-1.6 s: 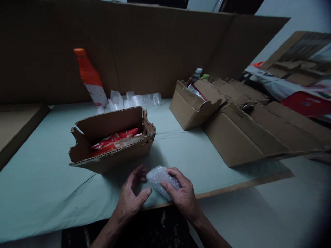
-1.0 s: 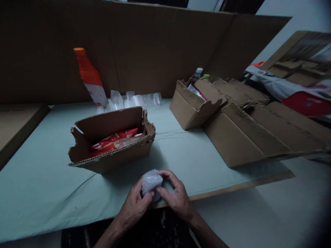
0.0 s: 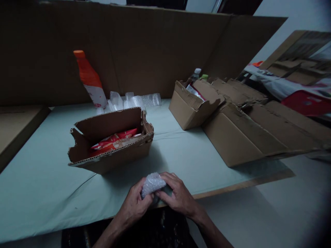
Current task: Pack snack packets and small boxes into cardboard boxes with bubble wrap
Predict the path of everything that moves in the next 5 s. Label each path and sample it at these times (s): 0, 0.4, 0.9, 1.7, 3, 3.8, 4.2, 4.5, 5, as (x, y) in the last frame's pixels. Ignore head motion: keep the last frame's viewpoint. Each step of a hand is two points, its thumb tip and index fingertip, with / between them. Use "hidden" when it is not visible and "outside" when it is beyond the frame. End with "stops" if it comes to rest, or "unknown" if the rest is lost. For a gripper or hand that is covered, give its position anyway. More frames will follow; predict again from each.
bubble wrap bundle: (153, 185) (152, 184) (151, 184) (152, 191) (124, 115) (134, 120) (129, 125) (121, 140) (114, 153)
cardboard box with red snack packets: (112, 143) (112, 143) (112, 143) (112, 143) (114, 138) (117, 144) (118, 149) (116, 150) (114, 146)
left hand: (152, 193)/(158, 183) (152, 192)/(157, 179) (151, 193)/(156, 180) (148, 201)/(154, 191) (85, 166)/(87, 154) (86, 170)/(90, 163) (84, 177)/(90, 168) (85, 177)/(89, 168) (87, 170)/(90, 164)
right hand: (156, 191)/(155, 184) (155, 189)/(155, 186) (155, 189)/(155, 188) (154, 196)/(148, 189) (128, 115)/(127, 110) (140, 119)/(141, 115) (136, 125)/(134, 123) (125, 137)/(121, 137) (118, 146)/(122, 148)

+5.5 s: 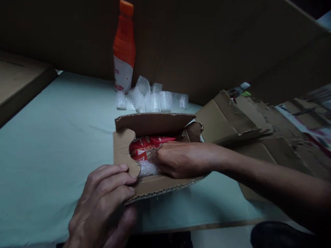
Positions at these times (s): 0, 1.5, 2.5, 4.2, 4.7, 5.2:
bubble wrap bundle: (147, 168) (134, 164) (134, 164) hidden hidden hidden
cardboard box with red snack packets: (156, 160) (141, 168) (211, 178) outside outside outside
left hand: (121, 196)/(131, 192) (113, 189)/(88, 161) (151, 183)/(138, 151) outside (12, 90)/outside (14, 75)/outside
right hand: (161, 169)/(163, 170) (169, 165)/(168, 160) (197, 180)/(195, 173) (73, 128)/(62, 115) (74, 128)/(65, 125) (74, 128)/(65, 127)

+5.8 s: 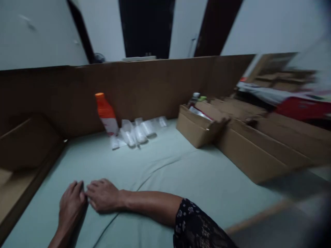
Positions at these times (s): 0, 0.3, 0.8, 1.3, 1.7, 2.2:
cardboard box with white and blue snack packets: (198, 126) (198, 126) (198, 126) (192, 127) (169, 162) (155, 178)
left hand: (84, 190)/(85, 183) (106, 192)/(104, 185) (152, 177)/(151, 170) (155, 176)/(155, 169) (143, 190)/(132, 177) (146, 203)/(138, 194)
right hand: (88, 202)/(89, 197) (140, 209)/(136, 202) (172, 176)/(169, 172) (200, 125)/(198, 128) (217, 174)/(208, 171) (194, 169)/(179, 166)

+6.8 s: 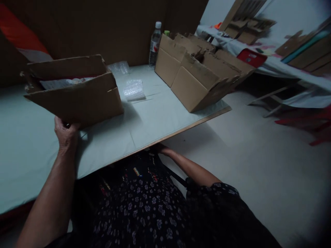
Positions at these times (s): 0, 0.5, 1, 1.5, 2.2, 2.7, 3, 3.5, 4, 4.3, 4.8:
cardboard box with white and blue snack packets: (78, 93) (80, 93) (84, 94) (90, 95) (90, 93) (90, 95) (81, 90) (81, 90) (78, 81) (71, 70) (69, 72)
bubble wrap strip: (134, 91) (134, 91) (134, 91) (135, 90) (135, 91) (135, 90) (142, 116) (144, 121) (145, 121) (145, 121) (134, 121)
left hand: (81, 118)/(69, 115) (79, 122)/(70, 118) (81, 120)/(73, 116) (81, 119)/(75, 113) (81, 119)/(75, 111) (81, 119)/(75, 112) (87, 130)/(72, 118) (131, 132)/(127, 117) (90, 113)/(93, 114) (90, 106)/(92, 105) (124, 131)/(117, 118)

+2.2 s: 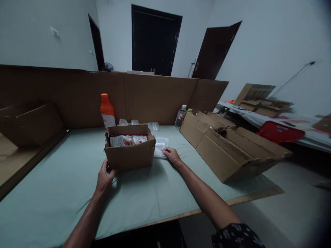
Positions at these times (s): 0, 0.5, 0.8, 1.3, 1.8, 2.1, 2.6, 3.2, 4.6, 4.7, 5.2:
cardboard box with white and blue snack packets: (130, 147) (129, 149) (129, 149) (129, 149) (129, 142) (126, 134) stops
bubble wrap strip: (161, 148) (162, 149) (167, 177) (168, 182) (168, 182) (168, 182) (158, 181) (145, 193) (137, 188) stops
left hand: (117, 167)/(114, 159) (116, 167)/(113, 159) (121, 182)/(114, 168) (155, 194)/(154, 175) (125, 164)/(125, 163) (125, 157)/(125, 155) (151, 191)/(144, 173) (134, 220)/(133, 198) (130, 213)/(134, 211) (131, 211)/(134, 209) (136, 218)/(137, 204)
right hand: (161, 150)/(161, 149) (165, 154)/(165, 155) (177, 184)/(178, 184) (175, 184)/(174, 182) (144, 154)/(144, 146) (145, 146)/(145, 141) (163, 176)/(162, 178) (162, 216)/(157, 212) (144, 213)/(144, 210) (147, 214)/(145, 203) (149, 211)/(144, 210)

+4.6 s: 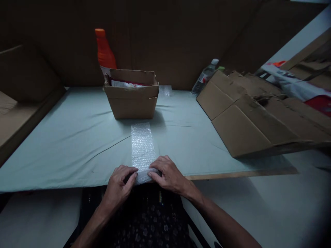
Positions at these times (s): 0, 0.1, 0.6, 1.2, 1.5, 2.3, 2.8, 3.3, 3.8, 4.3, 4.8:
cardboard box with white and blue snack packets: (132, 95) (132, 95) (132, 95) (132, 95) (132, 95) (132, 95) (132, 95) (137, 93) (130, 113) (128, 128) (125, 126)
bubble wrap strip: (143, 152) (143, 152) (144, 151) (143, 149) (143, 154) (142, 155) (139, 168) (155, 152) (194, 132) (119, 129) (119, 128)
left hand: (136, 173)/(139, 171) (136, 171)/(139, 169) (141, 177)/(142, 167) (141, 174)/(143, 164) (137, 167)/(138, 159) (127, 169)/(120, 156) (133, 168)/(129, 150) (125, 94)/(128, 84) (121, 127)/(126, 129) (118, 154)/(128, 152) (101, 152)/(87, 134)
right hand: (149, 174)/(149, 171) (152, 175)/(150, 166) (154, 173)/(148, 172) (153, 170)/(147, 165) (153, 173)/(149, 161) (148, 165)/(143, 159) (146, 172)/(142, 163) (157, 155)/(154, 155) (193, 136)/(189, 132) (132, 126)/(128, 125) (148, 112)/(150, 108)

